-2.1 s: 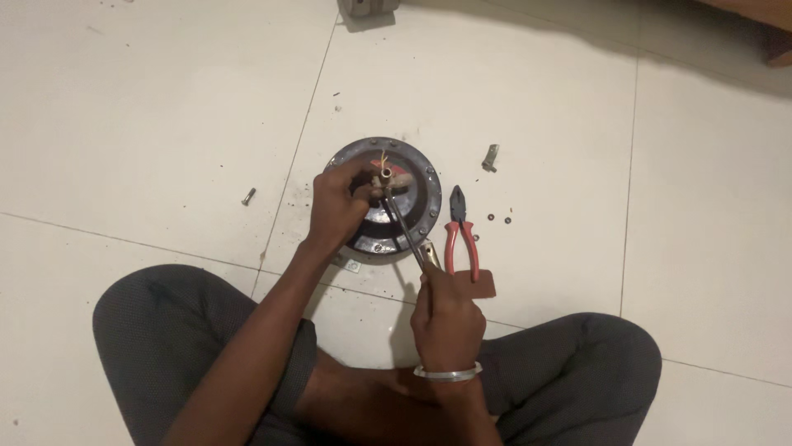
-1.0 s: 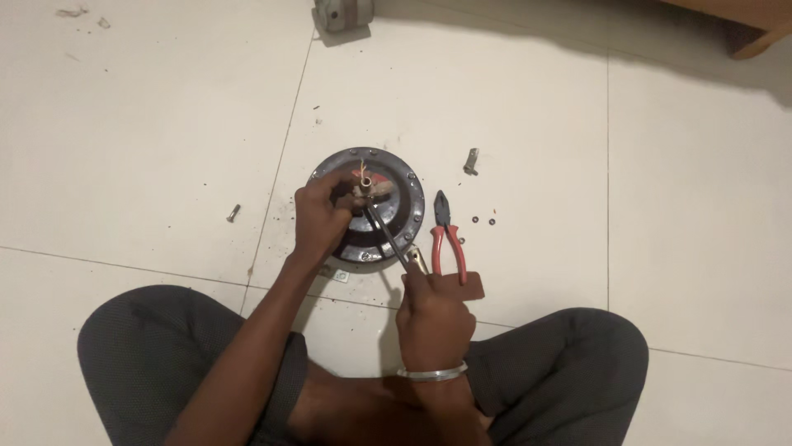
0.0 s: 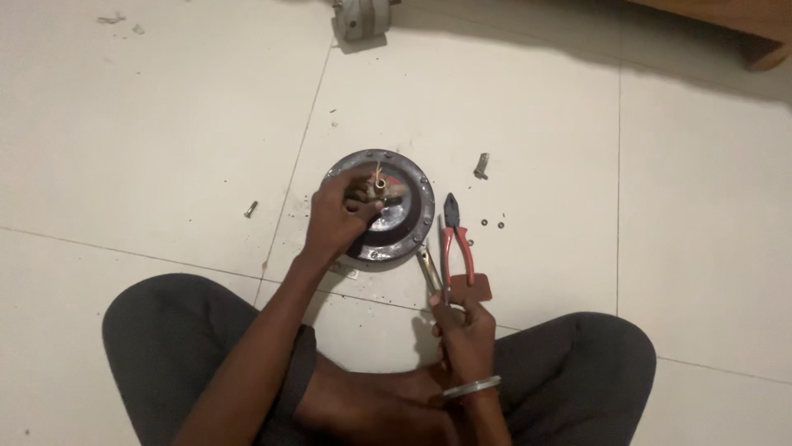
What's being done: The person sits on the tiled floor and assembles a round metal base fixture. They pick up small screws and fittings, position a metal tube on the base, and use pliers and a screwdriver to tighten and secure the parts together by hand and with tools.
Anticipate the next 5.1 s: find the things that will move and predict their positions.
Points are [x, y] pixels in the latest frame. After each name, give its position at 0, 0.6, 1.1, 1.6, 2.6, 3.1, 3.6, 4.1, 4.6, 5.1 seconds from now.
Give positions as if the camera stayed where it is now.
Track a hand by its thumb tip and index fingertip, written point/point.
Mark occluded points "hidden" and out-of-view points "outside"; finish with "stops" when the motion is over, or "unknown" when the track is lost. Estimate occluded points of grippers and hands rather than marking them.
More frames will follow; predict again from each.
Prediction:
metal tube: [431, 274] [431, 274] [421, 266] [434, 262] [436, 162] [372, 165] [378, 162] [362, 160] [356, 160] [363, 163]
long black scissors: [445, 279] [471, 228] [467, 233] stops
small metal screw: hidden hidden [316, 223] [303, 221] [276, 314] stops
left hand: [380, 206]/[372, 174] [377, 196]/[366, 179] [335, 213]/[318, 183] [326, 213]/[314, 210] [386, 199]/[367, 170] [379, 201]/[366, 169] [368, 187]/[373, 161] [355, 184]/[357, 161] [351, 192]/[349, 166] [360, 190]/[357, 166]
right hand: [435, 301]/[435, 304] [461, 255]/[473, 233] [425, 284]/[438, 277] [426, 284]/[441, 276] [416, 173]/[436, 158] [374, 175]/[383, 157] [381, 180]/[379, 166] [415, 262]/[416, 249] [468, 262]/[482, 248] [462, 266]/[479, 253]

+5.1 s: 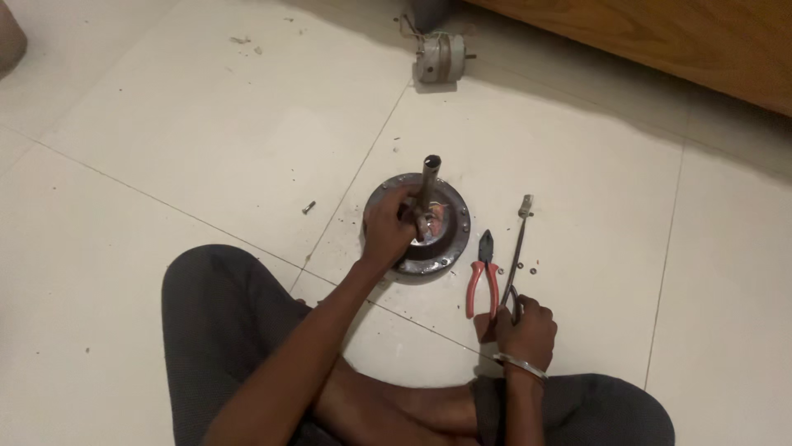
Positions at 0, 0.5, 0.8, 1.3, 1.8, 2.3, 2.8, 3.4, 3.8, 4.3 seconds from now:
metal tube: [427, 186] [432, 196] [432, 196] [432, 196] [433, 196] [436, 194] [437, 198] [443, 201] [434, 192] [430, 198]
small metal bolt: [308, 207] [350, 224] [377, 236] [429, 258] [428, 229] [427, 227] [429, 223] hidden hidden hidden
left hand: [416, 212]/[418, 189] [320, 204]/[294, 187] [336, 204]/[329, 209] [419, 255]/[422, 241] [415, 212]/[428, 198] [418, 212]/[429, 198] [418, 213]/[428, 197] [419, 217]/[430, 197] [419, 216]/[426, 193] [408, 222]/[428, 195]
right hand: [502, 308]/[522, 300] [498, 308]/[520, 305] [501, 305]/[516, 295] [431, 274]/[444, 253] [427, 235]/[433, 221] [424, 233]/[432, 221] [429, 233]/[439, 226] [435, 228]/[439, 218] [428, 226]/[445, 217] [513, 274]/[518, 265]

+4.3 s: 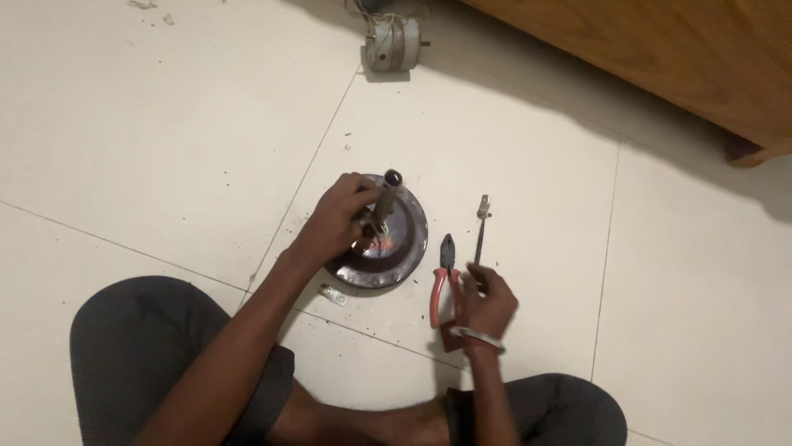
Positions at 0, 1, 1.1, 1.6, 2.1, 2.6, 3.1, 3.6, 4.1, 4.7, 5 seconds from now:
left hand: [361, 225]/[381, 197] [367, 223]/[370, 212] stops
right hand: [467, 272]/[472, 263] [394, 214]/[393, 214] [395, 215]/[392, 217] [397, 220]/[399, 215] [398, 217]/[394, 212] [394, 219]/[405, 203] [395, 214]/[398, 225] [420, 203]/[400, 241] [399, 215]/[398, 226] [423, 219]/[407, 213] [405, 226]/[401, 215]

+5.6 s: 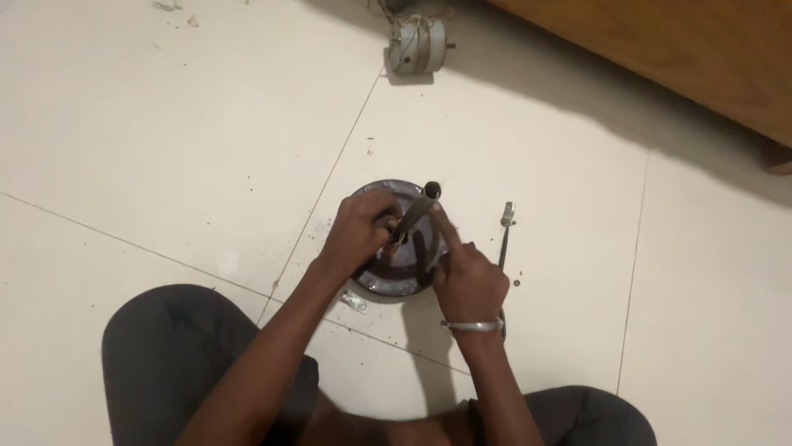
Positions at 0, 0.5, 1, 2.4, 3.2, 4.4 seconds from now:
metal tube: [417, 211] [413, 211] [417, 212] [394, 187] [394, 187] [401, 186]
red-handled pliers: [472, 300] [472, 300] [472, 300] [465, 422] [500, 437] [525, 306]
left hand: [390, 220]/[395, 208] [386, 223]/[390, 211] [388, 221]/[395, 207] [402, 383]/[408, 338] [392, 332]/[409, 314] [390, 216]/[390, 199]
right hand: [445, 258]/[435, 209] [431, 248]/[438, 203] [456, 259]/[463, 226] [410, 377]/[411, 356] [423, 360]/[414, 312] [454, 279]/[456, 243]

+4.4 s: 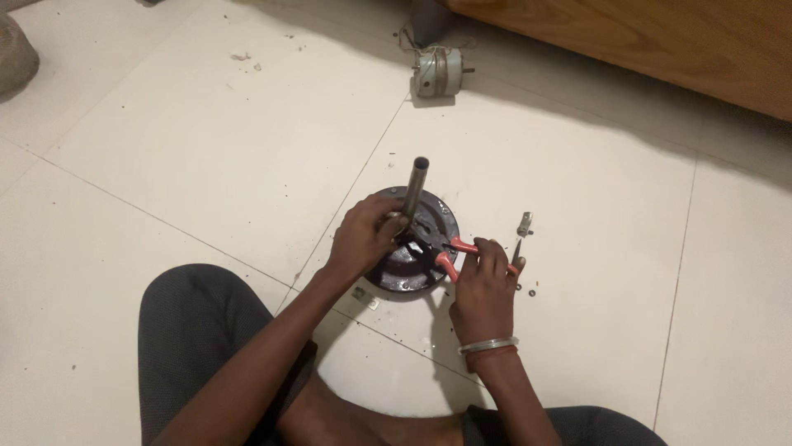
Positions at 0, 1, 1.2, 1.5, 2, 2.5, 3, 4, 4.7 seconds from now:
red-handled pliers: [445, 250] [431, 264] [449, 268] [444, 267] [442, 263] [431, 263] [455, 266] [441, 257] [430, 264]
right hand: [472, 289]/[473, 252] [447, 310]/[444, 279] [461, 312]/[477, 286] [454, 304]/[468, 278] [454, 293]/[463, 276] [458, 297]/[425, 282] [462, 313]/[474, 279] [453, 287]/[463, 264] [446, 308]/[423, 294]

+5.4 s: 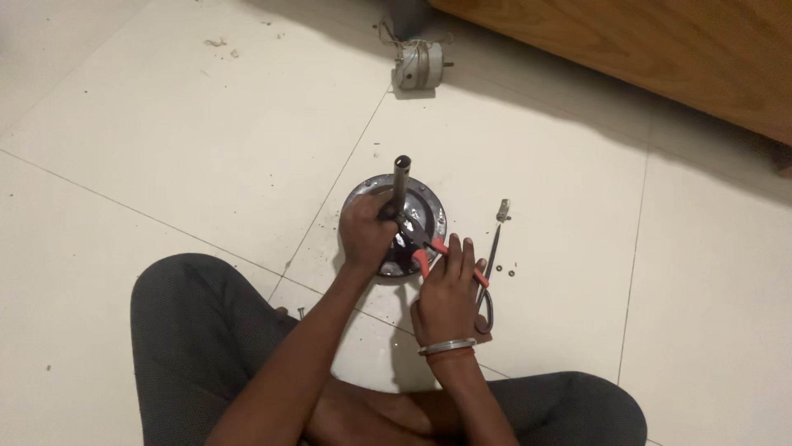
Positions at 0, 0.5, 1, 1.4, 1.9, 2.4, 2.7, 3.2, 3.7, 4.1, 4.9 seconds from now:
red-handled pliers: [427, 249] [425, 249] [420, 252] [412, 261] [432, 249] [426, 251] [424, 250] [416, 251] [441, 247] [431, 250] [425, 245]
left hand: [387, 217]/[393, 192] [386, 217]/[393, 194] [389, 213]/[395, 194] [392, 216]/[396, 193] [387, 212]/[392, 194] [389, 215]/[393, 196] [393, 217]/[396, 194] [389, 211]/[395, 194] [392, 217]/[395, 194] [387, 218]/[391, 195] [408, 197]/[396, 198]
right hand: [430, 295]/[446, 258] [435, 278]/[449, 253] [428, 280]/[413, 277] [423, 299]/[399, 285] [438, 295]/[449, 257] [433, 285]/[442, 254] [432, 268]/[438, 266] [437, 285]/[414, 264] [445, 295]/[450, 256] [441, 298]/[441, 260] [429, 285]/[434, 266]

